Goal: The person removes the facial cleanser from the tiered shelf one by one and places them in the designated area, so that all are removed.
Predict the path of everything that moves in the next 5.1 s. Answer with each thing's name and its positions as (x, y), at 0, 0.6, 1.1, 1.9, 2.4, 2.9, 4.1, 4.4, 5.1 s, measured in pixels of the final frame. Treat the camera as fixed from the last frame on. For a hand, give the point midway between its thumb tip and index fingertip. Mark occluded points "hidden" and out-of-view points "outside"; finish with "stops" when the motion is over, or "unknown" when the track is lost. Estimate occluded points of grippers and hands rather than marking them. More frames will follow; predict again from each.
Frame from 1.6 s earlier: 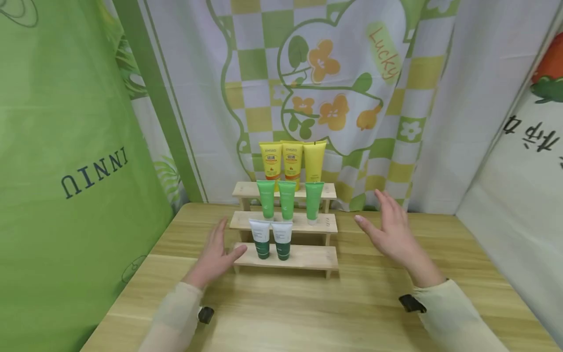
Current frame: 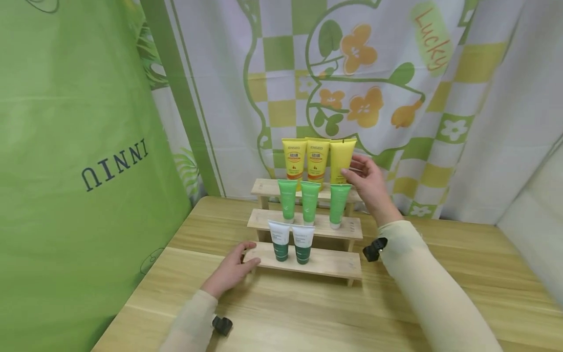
plain yellow cleanser tube: (340, 160) (341, 160) (342, 161) (350, 160) (359, 161) (366, 164) (387, 174) (391, 179) (407, 187)
right hand: (348, 163) (346, 162) (347, 163) (354, 163) (364, 163) (370, 165) (391, 175) (396, 180) (411, 189)

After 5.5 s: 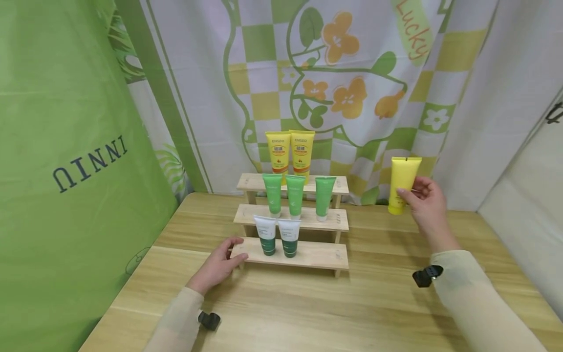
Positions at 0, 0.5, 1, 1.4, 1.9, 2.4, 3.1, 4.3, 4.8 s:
plain yellow cleanser tube: (402, 183) (414, 186) (425, 189) (433, 196) (445, 202) (449, 211) (453, 229) (453, 243) (454, 245)
right hand: (406, 185) (419, 188) (430, 191) (438, 194) (448, 201) (451, 207) (460, 222) (461, 233) (465, 233)

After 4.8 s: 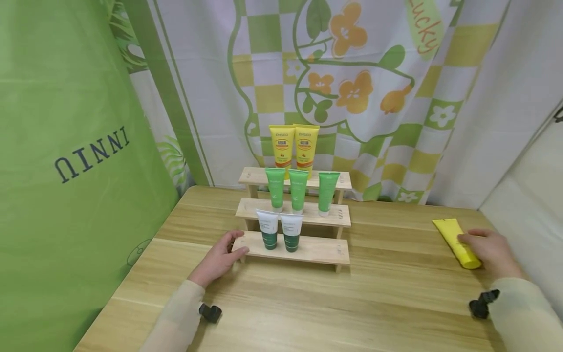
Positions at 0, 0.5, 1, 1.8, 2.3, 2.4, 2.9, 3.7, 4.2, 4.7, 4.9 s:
right hand: (467, 231) (467, 223) (446, 210) (380, 183) (344, 163) (338, 160) (322, 153) (313, 151) (312, 152) (317, 152) (320, 151)

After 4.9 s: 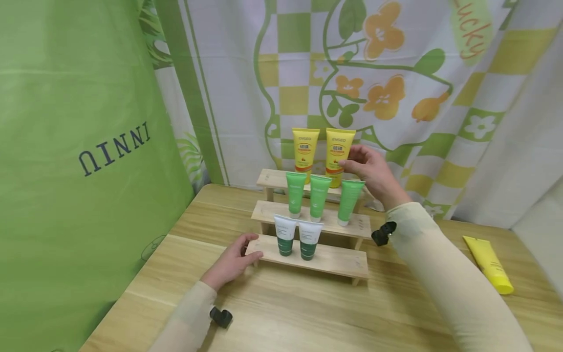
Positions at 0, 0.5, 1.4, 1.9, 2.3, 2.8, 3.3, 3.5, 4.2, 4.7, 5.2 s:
yellow cleanser tube with orange label: (337, 155) (344, 156) (361, 157) (372, 159) (386, 160) (396, 164) (406, 172) (409, 175) (424, 187) (430, 194) (439, 200)
right hand: (343, 158) (350, 156) (366, 159) (376, 161) (390, 161) (400, 166) (410, 173) (413, 176) (426, 189) (433, 196) (442, 202)

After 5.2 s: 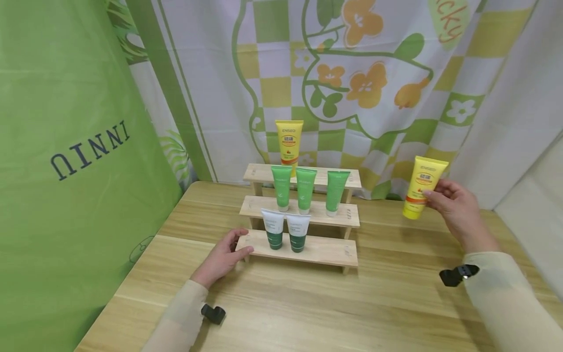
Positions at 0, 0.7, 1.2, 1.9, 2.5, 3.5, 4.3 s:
yellow cleanser tube with orange label: (423, 186) (432, 197) (440, 205) (442, 213) (449, 224) (450, 238) (454, 241)
right hand: (426, 188) (438, 198) (446, 204) (447, 210) (454, 218) (456, 231) (460, 226)

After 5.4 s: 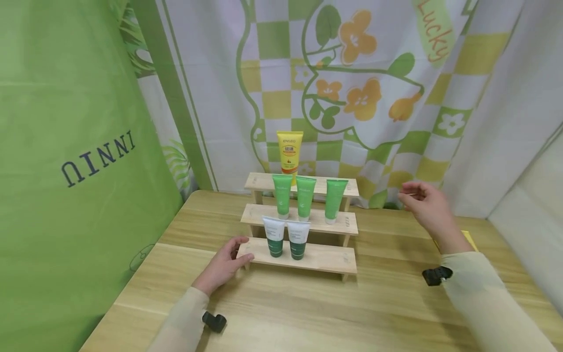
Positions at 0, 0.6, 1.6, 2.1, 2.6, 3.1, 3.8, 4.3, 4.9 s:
yellow cleanser tube with orange label: (289, 155) (289, 155) (289, 155) (290, 155) (289, 155) (290, 155) (299, 155) (311, 155) (331, 156)
right hand: (401, 190) (360, 174) (312, 159) (302, 154) (298, 152) (299, 152) (308, 152) (320, 150) (339, 150)

